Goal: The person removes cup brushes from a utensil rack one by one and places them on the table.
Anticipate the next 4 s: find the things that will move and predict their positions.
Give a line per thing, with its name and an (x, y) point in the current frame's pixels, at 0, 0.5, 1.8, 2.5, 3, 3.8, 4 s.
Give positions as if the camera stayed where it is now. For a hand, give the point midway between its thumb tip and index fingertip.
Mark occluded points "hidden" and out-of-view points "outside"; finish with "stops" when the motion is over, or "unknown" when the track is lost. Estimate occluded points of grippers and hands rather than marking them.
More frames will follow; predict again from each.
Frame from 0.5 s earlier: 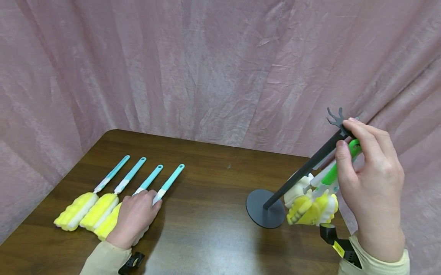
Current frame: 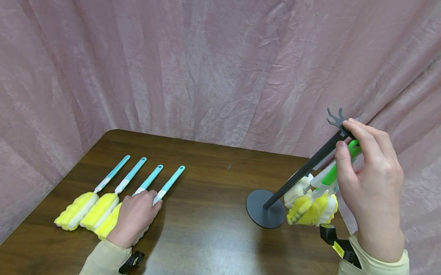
left hand: (156, 201) (157, 201) (159, 193) (161, 193) (161, 193) (167, 188) (167, 188)

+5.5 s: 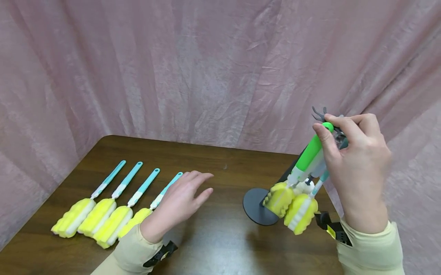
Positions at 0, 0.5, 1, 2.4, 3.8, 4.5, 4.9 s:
yellow sponge brush with green handle: (298, 172) (298, 172) (298, 172) (287, 159) (262, 155) (243, 160) (223, 163)
left hand: (210, 182) (233, 183) (256, 174) (284, 169) (261, 165) (241, 169) (223, 172)
right hand: (319, 123) (326, 128) (324, 128) stops

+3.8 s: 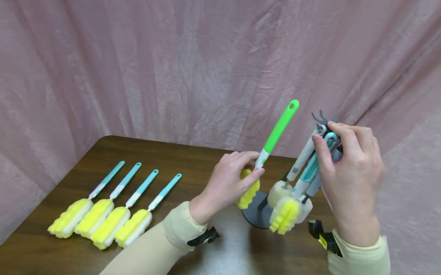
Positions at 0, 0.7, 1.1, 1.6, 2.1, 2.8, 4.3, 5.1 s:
yellow sponge brush with green handle: (264, 156) (246, 160) (226, 163) (215, 168) (207, 171) (194, 173) (179, 180) (180, 187)
left hand: (261, 167) (240, 171) (223, 173) (213, 179) (204, 182) (194, 183) (180, 189) (181, 195)

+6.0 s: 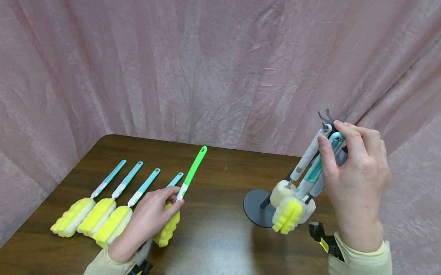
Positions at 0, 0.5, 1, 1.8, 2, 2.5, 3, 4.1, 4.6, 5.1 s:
yellow sponge brush with green handle: (183, 191) (179, 191) (176, 197) (175, 200) (175, 201) (175, 205) stops
left hand: (182, 198) (177, 198) (174, 198) (174, 200) (174, 201) (174, 203) (177, 205) (174, 214) (172, 208) (170, 196)

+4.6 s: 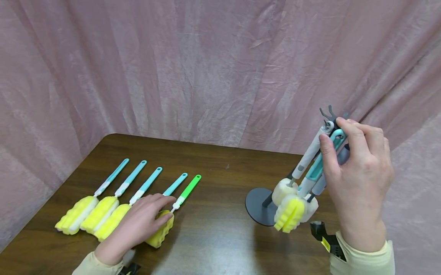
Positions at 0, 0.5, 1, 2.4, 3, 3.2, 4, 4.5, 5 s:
left hand: (173, 207) (171, 195) (190, 191) (258, 175) (278, 171) (282, 170) (288, 176) (290, 175) (284, 171)

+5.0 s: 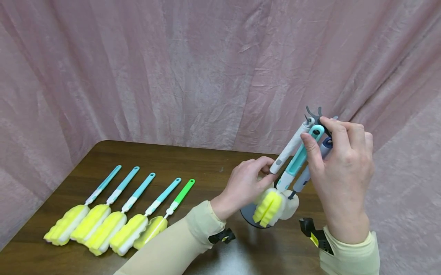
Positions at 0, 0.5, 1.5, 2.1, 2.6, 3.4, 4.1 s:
white sponge brush with white handle: (278, 163) (270, 160) (251, 167) (237, 173) (232, 174) (223, 179) (219, 182)
left hand: (274, 172) (267, 168) (249, 177) (236, 182) (231, 184) (222, 188) (219, 192)

